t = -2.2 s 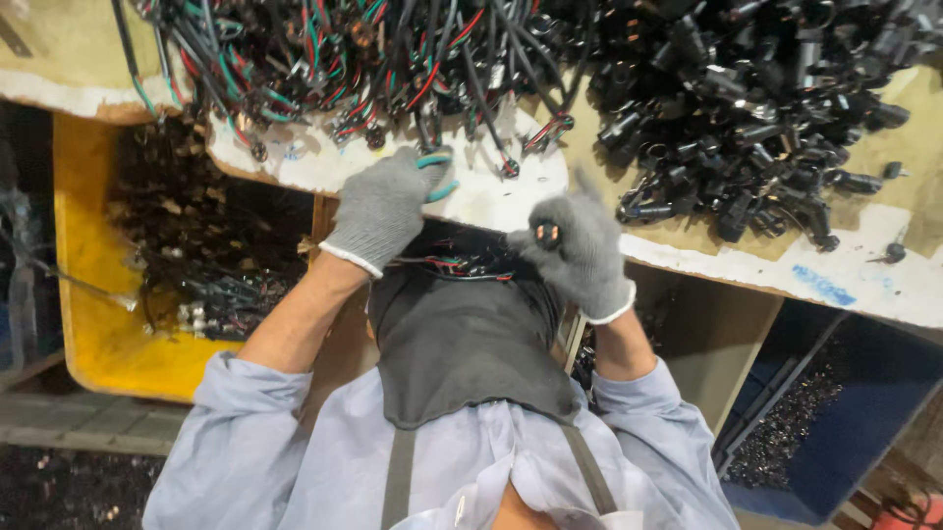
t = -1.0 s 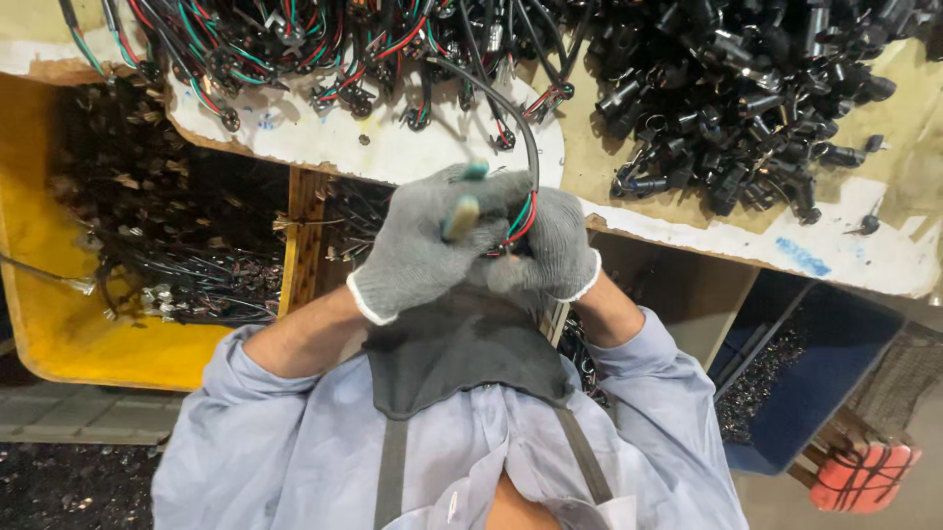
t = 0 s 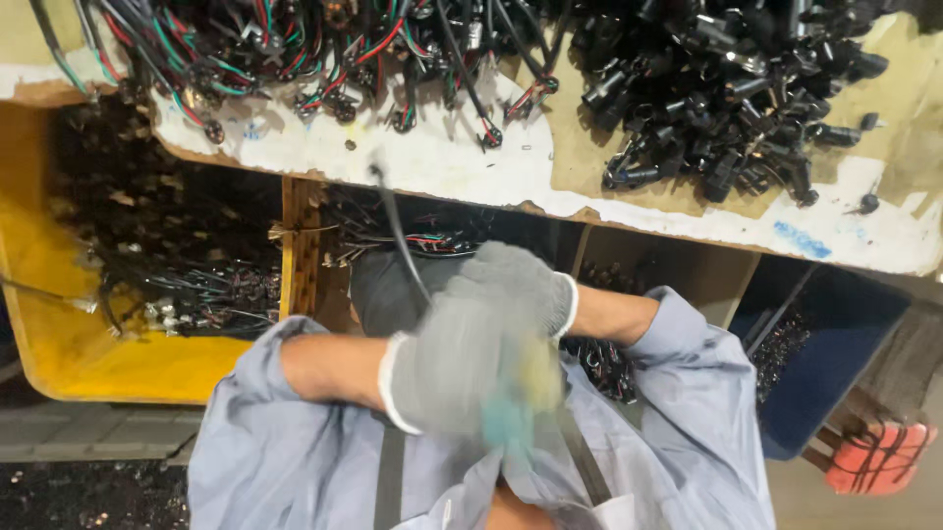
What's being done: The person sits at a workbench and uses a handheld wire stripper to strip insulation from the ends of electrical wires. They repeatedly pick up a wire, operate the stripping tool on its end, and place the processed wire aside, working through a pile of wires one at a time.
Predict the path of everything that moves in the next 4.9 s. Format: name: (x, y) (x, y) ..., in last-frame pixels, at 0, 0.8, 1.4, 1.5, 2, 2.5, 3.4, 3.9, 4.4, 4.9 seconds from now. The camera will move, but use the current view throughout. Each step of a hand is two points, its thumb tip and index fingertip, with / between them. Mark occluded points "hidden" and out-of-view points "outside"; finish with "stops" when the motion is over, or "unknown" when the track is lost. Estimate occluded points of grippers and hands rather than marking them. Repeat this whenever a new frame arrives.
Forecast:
pliers with teal and yellow handles: (522, 395) (421, 141) (367, 138) (355, 180) (434, 177) (421, 310) (466, 155) (484, 146) (449, 164) (476, 190)
black key switch barrel: hidden (578, 90) (538, 222) (526, 228) (497, 224) hidden hidden hidden hidden hidden
black cable with red and green leads: hidden (441, 70) (439, 67) (451, 94) (496, 91) (434, 157) hidden hidden hidden hidden
black key switch barrel: hidden hidden hidden hidden hidden hidden hidden (617, 151) (503, 228) (509, 228)
black cable with red and green leads: hidden hidden hidden hidden hidden hidden (502, 93) (506, 81) (527, 120) (529, 125)
left hand: (534, 411)/(528, 384) (433, 154)/(416, 135) (426, 168)/(420, 129) (435, 205)/(433, 162) (476, 208)/(481, 167) (490, 341)/(502, 324) (484, 172)/(481, 165) (480, 170)/(486, 150) (497, 200)/(499, 170) (493, 209)/(506, 175)
right hand: (455, 321)/(453, 281) (599, 98)/(609, 90) (507, 229)/(523, 209) (493, 230)/(513, 211) (472, 269)/(472, 189) (452, 278)/(448, 253) (577, 119)/(600, 94) (586, 164)/(593, 141) (477, 270)/(500, 198) (481, 250)/(493, 196)

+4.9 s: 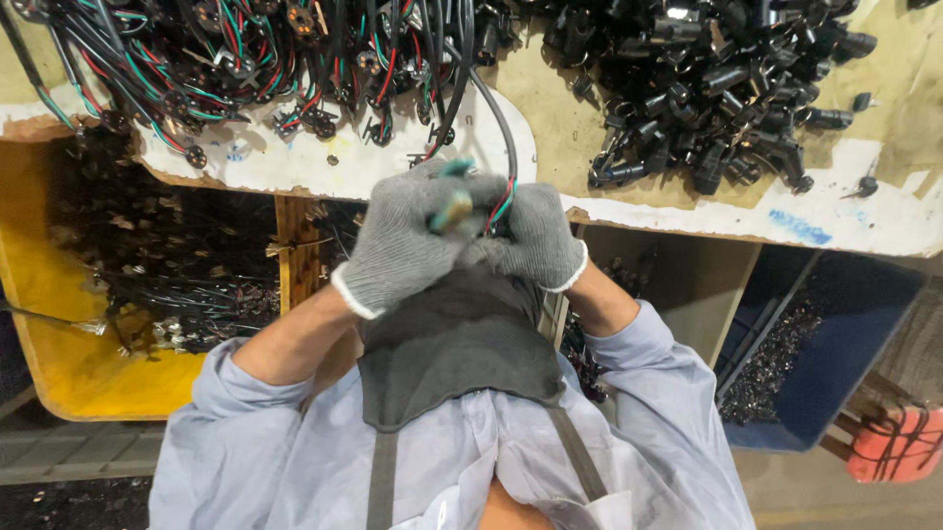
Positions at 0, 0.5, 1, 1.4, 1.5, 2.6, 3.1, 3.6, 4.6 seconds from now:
pliers with teal and yellow handles: (452, 199) (428, 409) (368, 292) (439, 159) (438, 162) (372, 137) (417, 178) (399, 200) (422, 117)
black cable with red and green leads: (504, 130) (455, 233) hidden hidden hidden hidden hidden hidden hidden
black key switch barrel: hidden hidden hidden hidden (582, 30) (498, 196) (483, 210) (490, 221) hidden
black cable with red and green leads: hidden hidden hidden (492, 85) (490, 92) (488, 103) (522, 102) (504, 101) hidden
left hand: (471, 217)/(481, 182) (478, 415)/(492, 395) (467, 308)/(449, 288) (443, 173)/(439, 155) (439, 178)/(441, 159) (416, 175)/(430, 140) (461, 202)/(468, 164) (443, 224)/(453, 192) (453, 145)/(422, 152)
right hand: (466, 256)/(476, 202) (456, 313)/(461, 291) (449, 330)/(459, 294) (546, 67)/(575, 51) (557, 29)/(589, 18) (463, 203)/(491, 174) (443, 243)/(463, 189) (451, 255)/(463, 200) (447, 304)/(450, 274)

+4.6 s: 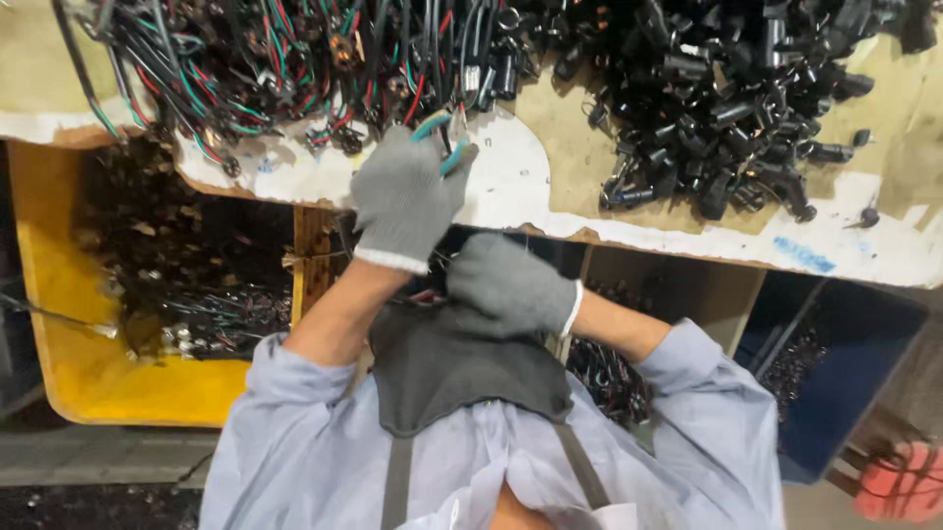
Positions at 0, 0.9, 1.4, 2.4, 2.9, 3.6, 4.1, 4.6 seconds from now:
pliers with teal and yellow handles: (445, 140) (416, 151) (408, 209) (472, 385) (404, 15) (485, 23) (423, 189) (419, 179)
black key switch barrel: hidden (572, 70) (478, 230) (462, 263) (456, 276) stops
black cable with red and green leads: hidden (440, 60) (447, 132) (436, 188) (378, 292) (378, 292) hidden hidden
black key switch barrel: hidden hidden hidden hidden hidden hidden (590, 146) (550, 207)
left hand: (473, 166)/(443, 173) (435, 162)/(423, 150) (451, 229)/(448, 193) (509, 372)/(521, 350) (455, 44)/outside (476, 47)/(466, 21) (436, 194)/(431, 183) (414, 199)/(427, 170)
right hand: (461, 318)/(465, 288) (603, 60)/(584, 48) (459, 261)/(479, 216) (475, 305)/(469, 276) (540, 259)/(536, 243) (492, 83)/(513, 87) (550, 152)/(577, 127) (538, 211)/(534, 192)

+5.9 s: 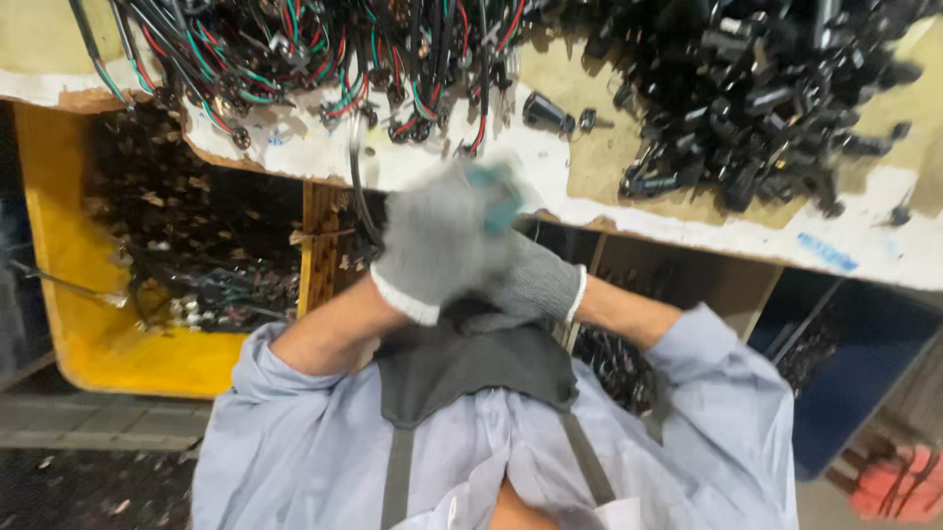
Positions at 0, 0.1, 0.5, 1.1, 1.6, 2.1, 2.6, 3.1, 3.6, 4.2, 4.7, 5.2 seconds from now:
pliers with teal and yellow handles: (497, 199) (475, 137) (439, 156) (402, 203) (391, 214) (477, 304) (436, 164) (430, 151) (387, 147) (417, 200) (375, 275) (446, 382)
black key switch barrel: (547, 113) (547, 113) (577, 107) (521, 241) (511, 244) (476, 251) (448, 256) (448, 256) (448, 256) hidden hidden hidden
black cable with red and green leads: hidden hidden (463, 92) (502, 129) (520, 124) (403, 213) (393, 274) (393, 274) (393, 274) hidden hidden hidden
black key switch barrel: hidden hidden hidden hidden hidden hidden hidden (611, 84) (648, 75) (512, 230) hidden hidden
black cable with red and green leads: hidden hidden hidden hidden hidden hidden (463, 85) (457, 58) (454, 66) (492, 130) (447, 174) (403, 199)
left hand: (509, 238)/(508, 212) (494, 169)/(472, 150) (443, 179)/(448, 161) (454, 235)/(458, 196) (460, 241)/(453, 204) (497, 320)/(511, 307) (446, 188)/(440, 172) (436, 173)/(436, 152) (430, 180)/(432, 146) (477, 234)/(478, 187) (454, 315)/(459, 292) (502, 408)/(509, 392)
right hand: (459, 308)/(454, 267) (469, 274)/(475, 231) (564, 116)/(571, 95) (519, 232)/(524, 230) (473, 271)/(492, 221) (476, 327)/(457, 288) (570, 32)/(616, 45) (594, 96)/(624, 85) (613, 57)/(649, 42) (487, 251)/(510, 212) (461, 280)/(469, 262) (440, 286)/(462, 262)

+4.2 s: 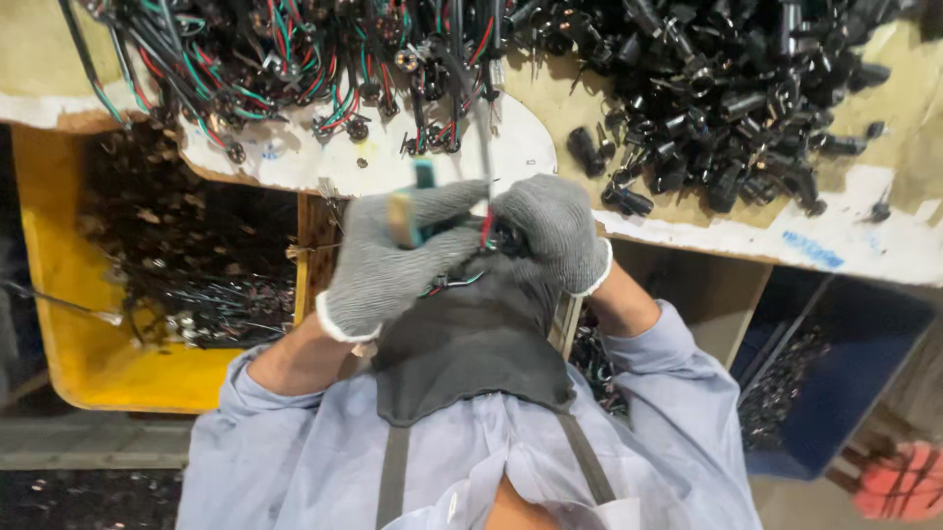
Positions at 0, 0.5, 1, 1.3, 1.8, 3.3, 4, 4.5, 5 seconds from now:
pliers with teal and yellow handles: (410, 209) (371, 281) (443, 386) (436, 219) (493, 161) (442, 201) (456, 210) (480, 455) (452, 161)
black cable with red and green leads: (480, 140) (439, 183) (396, 208) (405, 171) hidden hidden hidden hidden hidden
black key switch barrel: (585, 150) (585, 150) (585, 150) (585, 150) (573, 157) (528, 252) (499, 237) hidden hidden
black cable with red and green leads: hidden hidden hidden hidden (485, 84) (474, 112) (486, 105) (404, 240) (352, 239)
left hand: (470, 240)/(469, 195) (449, 319)/(453, 296) (500, 410)/(506, 395) (475, 279)/(474, 249) (492, 175)/(473, 168) (477, 229)/(487, 198) (483, 223)/(488, 190) (486, 413)/(509, 380) (464, 181)/(453, 173)
right hand: (480, 257)/(501, 218) (456, 287)/(463, 269) (435, 292)/(455, 269) (443, 337)/(454, 289) (550, 165)/(576, 148) (477, 271)/(495, 215) (473, 262)/(480, 204) (464, 328)/(452, 300) (617, 215)/(643, 200)

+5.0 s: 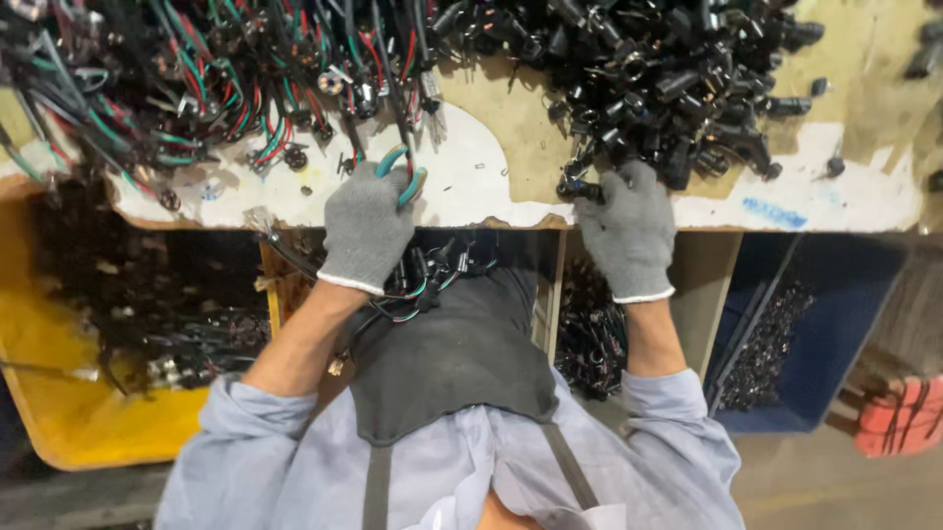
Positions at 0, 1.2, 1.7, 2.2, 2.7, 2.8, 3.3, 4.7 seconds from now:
pliers with teal and yellow handles: (401, 172) (227, 285) (446, 301) (405, 152) (379, 153) (343, 148) (381, 216) (405, 216)
black key switch barrel: (586, 190) (464, 256) (447, 280) (434, 299) (434, 299) (434, 299) hidden hidden
black cable with red and green leads: (398, 103) (372, 186) (258, 301) (293, 321) (293, 321) (293, 321) (293, 321) hidden
black key switch barrel: hidden hidden hidden hidden (533, 120) (479, 167) (441, 223) (436, 286)
black cable with red and green leads: hidden hidden hidden (364, 93) (358, 91) (356, 113) (380, 147) (402, 167)
left hand: (416, 190)/(404, 184) (364, 293)/(358, 260) (450, 353)/(452, 326) (419, 183)/(394, 164) (396, 174)/(386, 164) (381, 166)/(375, 155) (415, 225)/(409, 206) (403, 220)/(393, 212)
right hand: (574, 204)/(597, 186) (423, 299)/(443, 254) (430, 352)/(414, 320) (480, 36)/outside (483, 98)/(511, 86) (449, 154)/(465, 141) (411, 268)/(407, 204) (438, 306)/(445, 281)

